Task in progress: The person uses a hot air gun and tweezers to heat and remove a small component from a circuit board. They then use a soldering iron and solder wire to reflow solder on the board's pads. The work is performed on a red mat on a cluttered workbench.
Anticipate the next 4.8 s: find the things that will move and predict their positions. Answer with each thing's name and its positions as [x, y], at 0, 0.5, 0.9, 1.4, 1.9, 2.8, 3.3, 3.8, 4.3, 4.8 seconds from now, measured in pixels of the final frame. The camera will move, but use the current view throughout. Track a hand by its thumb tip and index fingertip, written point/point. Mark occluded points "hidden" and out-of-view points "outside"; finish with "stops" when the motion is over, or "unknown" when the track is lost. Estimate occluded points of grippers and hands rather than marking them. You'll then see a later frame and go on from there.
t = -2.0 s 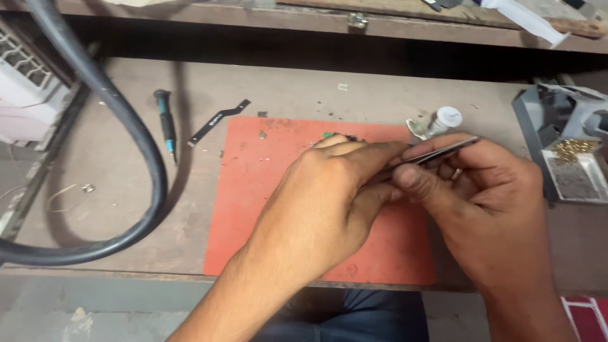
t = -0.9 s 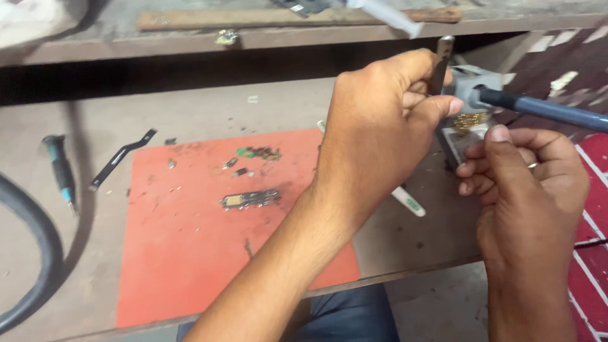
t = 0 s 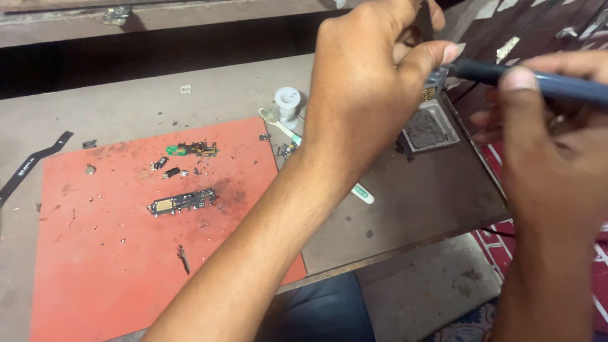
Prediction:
metal tweezers: [424, 24] [206, 114] [173, 140] [160, 166] [137, 176] [125, 178] stops
blue and black soldering iron: [527, 81] [442, 169] [384, 171] [296, 184] [268, 189] [259, 194] [260, 192] [258, 193] [260, 192] [265, 191]
left hand: [453, 44]/[433, 30] [251, 128]/[242, 114] [199, 147]/[194, 131] [183, 173]/[179, 161] [164, 183]/[158, 173] [160, 180]/[153, 171] [163, 181]/[157, 173] [164, 180]/[156, 174] [162, 181]/[155, 180] [161, 181]/[149, 194]
right hand: [517, 74]/[528, 70] [457, 168]/[441, 161] [401, 170]/[393, 162] [298, 185]/[298, 167] [270, 195]/[270, 178] [261, 212]/[262, 188] [261, 209]/[264, 188] [259, 208]/[263, 187] [261, 208]/[263, 187] [264, 207]/[268, 187]

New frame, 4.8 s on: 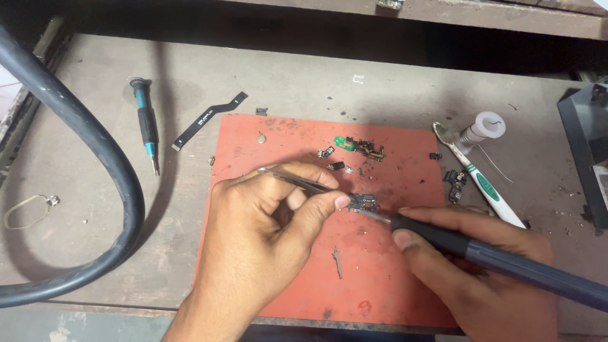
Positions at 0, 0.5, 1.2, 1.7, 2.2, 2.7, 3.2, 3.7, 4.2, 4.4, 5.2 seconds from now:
metal tweezers: [303, 183] [302, 183] [301, 182] [302, 182] [302, 181] [294, 177] [276, 176] [274, 176] stops
blue and black soldering iron: [470, 250] [472, 251] [470, 250] [471, 250] [469, 248] [469, 247] [468, 243] [453, 248] [445, 246] stops
left hand: [335, 196]/[319, 206] [335, 198]/[322, 202] [334, 198]/[322, 203] [335, 198]/[328, 195] [337, 195]/[330, 188] [328, 190]/[321, 180] [311, 188]/[304, 183] stops
right hand: [406, 243]/[413, 221] [407, 242]/[413, 221] [405, 242]/[410, 223] [404, 241]/[407, 221] [405, 240]/[412, 220] [405, 240]/[410, 220] [401, 237]/[409, 217] [389, 237]/[397, 216] [385, 239]/[390, 219] [385, 238]/[391, 219] [382, 236]/[385, 214]

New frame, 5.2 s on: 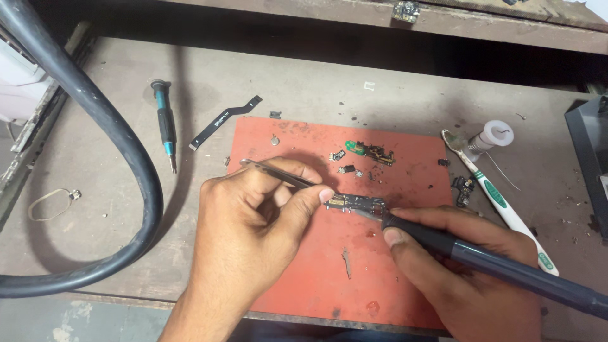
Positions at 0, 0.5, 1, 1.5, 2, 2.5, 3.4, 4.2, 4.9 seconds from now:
blue and black soldering iron: [456, 249] [455, 250] [454, 251] [450, 251] [446, 251] [449, 252] [426, 248] stops
right hand: [394, 240]/[397, 218] [394, 241]/[402, 219] [394, 241]/[399, 222] [390, 242]/[395, 220] [388, 244]/[396, 221] [388, 244]/[394, 219] [374, 243]/[379, 219] stops

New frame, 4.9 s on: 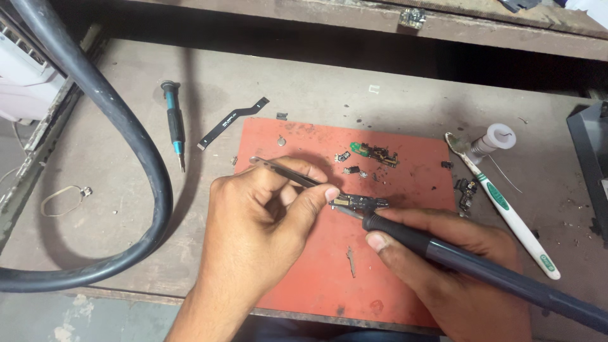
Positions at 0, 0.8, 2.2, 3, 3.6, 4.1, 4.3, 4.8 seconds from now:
blue and black soldering iron: [431, 249] [430, 250] [464, 251] [456, 250] [464, 251] [461, 249] stops
right hand: [381, 244]/[384, 220] [382, 244]/[385, 221] [403, 237]/[410, 221] [399, 237]/[401, 222] [404, 236]/[407, 222] [401, 235]/[409, 223] [400, 237]/[401, 222] [401, 234]/[403, 220]

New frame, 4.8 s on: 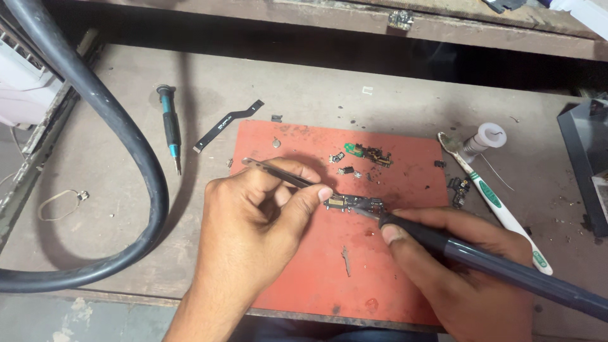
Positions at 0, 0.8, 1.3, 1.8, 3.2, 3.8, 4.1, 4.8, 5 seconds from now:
metal tweezers: [287, 177] [287, 178] [287, 177] [287, 177] [316, 183] stops
blue and black soldering iron: [449, 247] [455, 250] [452, 250] [460, 247] [477, 251] stops
left hand: [322, 190]/[315, 188] [322, 189]/[315, 187] [323, 189]/[317, 187] [322, 188]/[315, 186] [351, 198]/[347, 190] [348, 198]/[344, 193] stops
right hand: [394, 234]/[397, 220] [395, 237]/[398, 222] [393, 237]/[395, 223] [401, 233]/[404, 221] [418, 238]/[423, 224] stops

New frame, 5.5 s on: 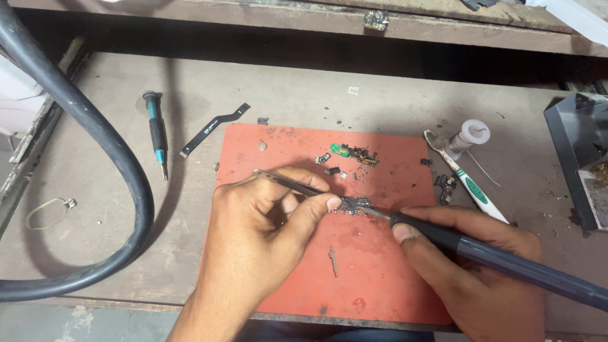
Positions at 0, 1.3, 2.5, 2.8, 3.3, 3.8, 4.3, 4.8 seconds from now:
blue and black soldering iron: [461, 246] [463, 249] [466, 251] [467, 252] [475, 248] stops

